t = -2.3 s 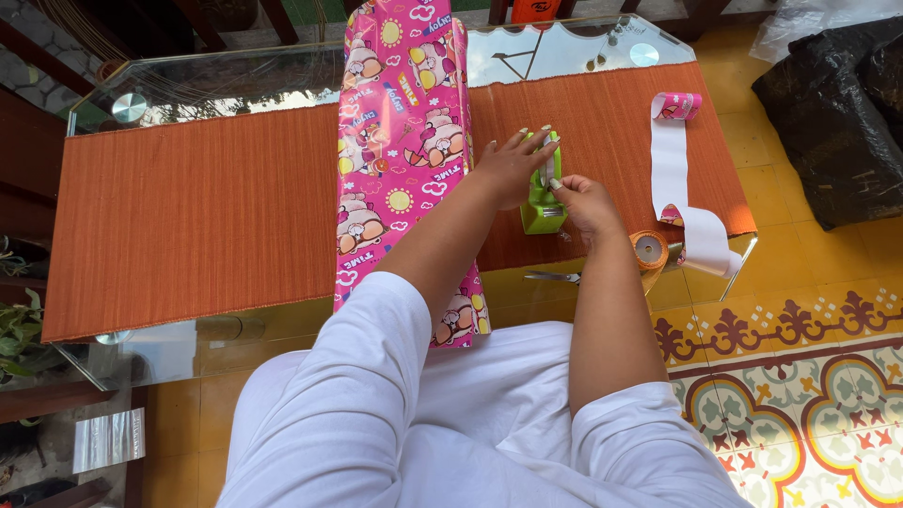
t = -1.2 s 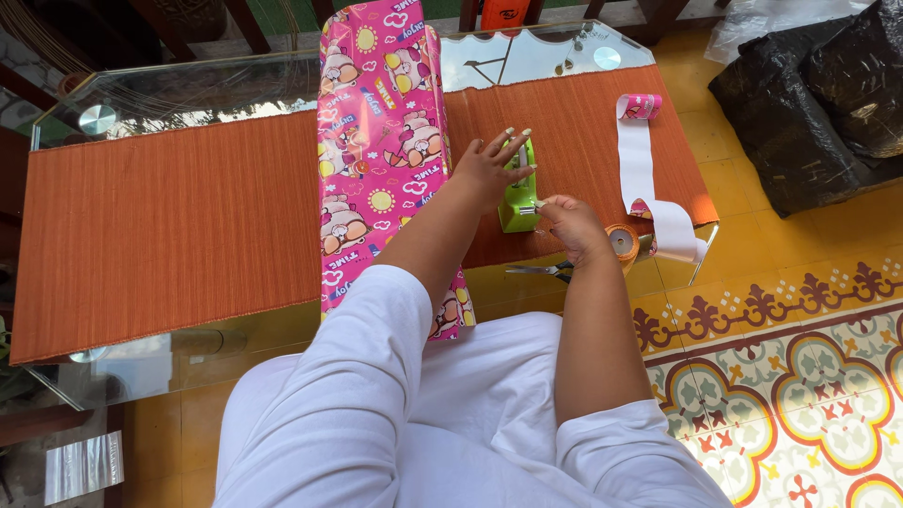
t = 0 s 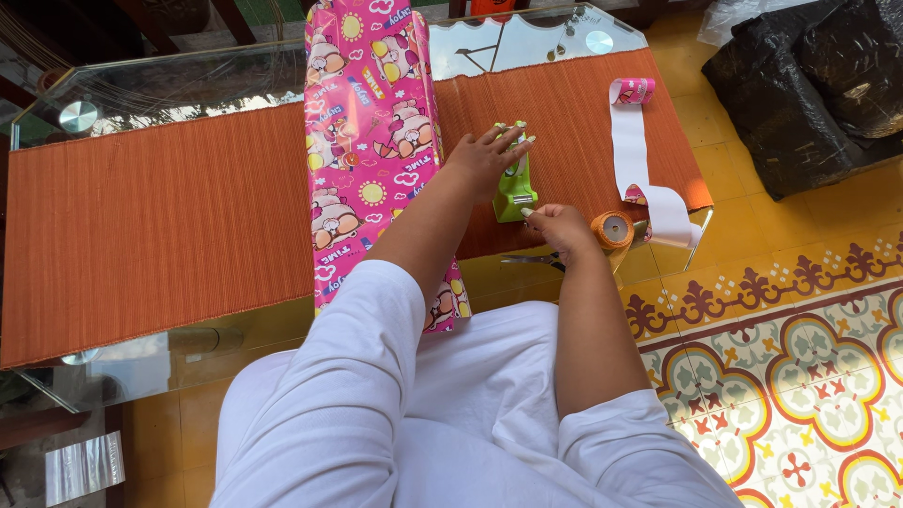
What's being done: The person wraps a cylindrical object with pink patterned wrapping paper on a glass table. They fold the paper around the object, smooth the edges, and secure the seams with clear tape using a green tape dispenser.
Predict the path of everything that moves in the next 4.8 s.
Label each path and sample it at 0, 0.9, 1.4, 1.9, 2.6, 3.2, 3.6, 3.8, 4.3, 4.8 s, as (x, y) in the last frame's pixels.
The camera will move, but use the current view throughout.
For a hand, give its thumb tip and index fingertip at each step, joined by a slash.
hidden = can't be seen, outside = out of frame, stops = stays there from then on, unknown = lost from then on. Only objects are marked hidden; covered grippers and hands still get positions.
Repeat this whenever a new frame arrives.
pink patterned paper-wrapped package: (375, 161) (375, 161) (375, 161) (380, 176) stops
piece of clear tape: (523, 210) (525, 221) (540, 150) (483, 158) (486, 148) (499, 126) (461, 110) (448, 101) (458, 97) (464, 92)
left hand: (485, 188)/(530, 142) (480, 190)/(526, 145) (460, 89)/(460, 59) (350, 136)/(303, 98) (426, 154)/(426, 118) (439, 165)/(419, 109) (415, 153)/(425, 115) (413, 153)/(412, 93) (429, 149)/(426, 108) (438, 164)/(426, 85)
right hand: (526, 214)/(531, 225) (529, 226)/(542, 235) (524, 164)/(532, 159) (432, 197)/(481, 157) (434, 199)/(484, 148) (459, 178)/(501, 129) (498, 108)/(460, 133) (489, 90)/(454, 127) (500, 85)/(465, 120) (507, 82)/(472, 114)

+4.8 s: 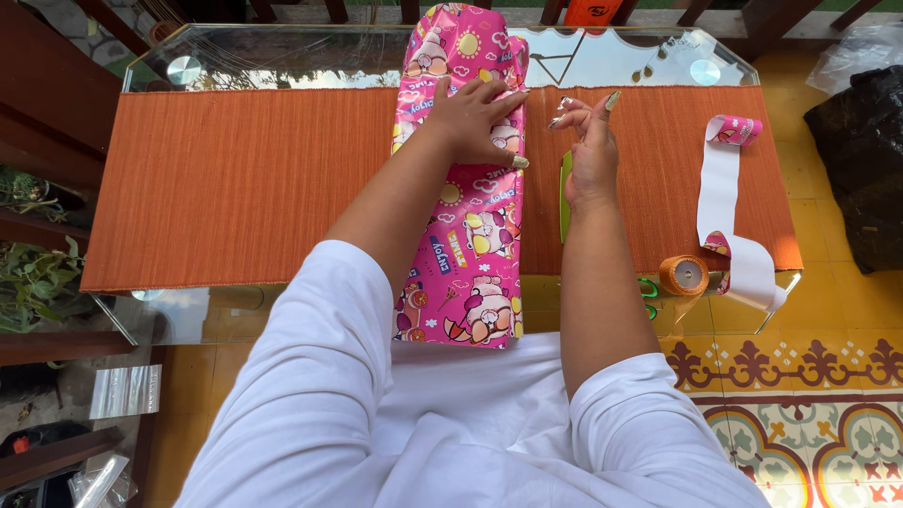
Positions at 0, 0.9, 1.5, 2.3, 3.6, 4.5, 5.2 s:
piece of clear tape: (563, 106) (532, 100) (532, 102) (526, 110) (520, 114) stops
left hand: (520, 174)/(524, 92) (515, 169)/(512, 74) stops
right hand: (612, 103)/(566, 129) (579, 90)/(535, 126) (565, 95)/(533, 121) (518, 134)/(526, 130) (517, 125)/(527, 123) (518, 99)/(540, 103) (511, 123)/(537, 99)

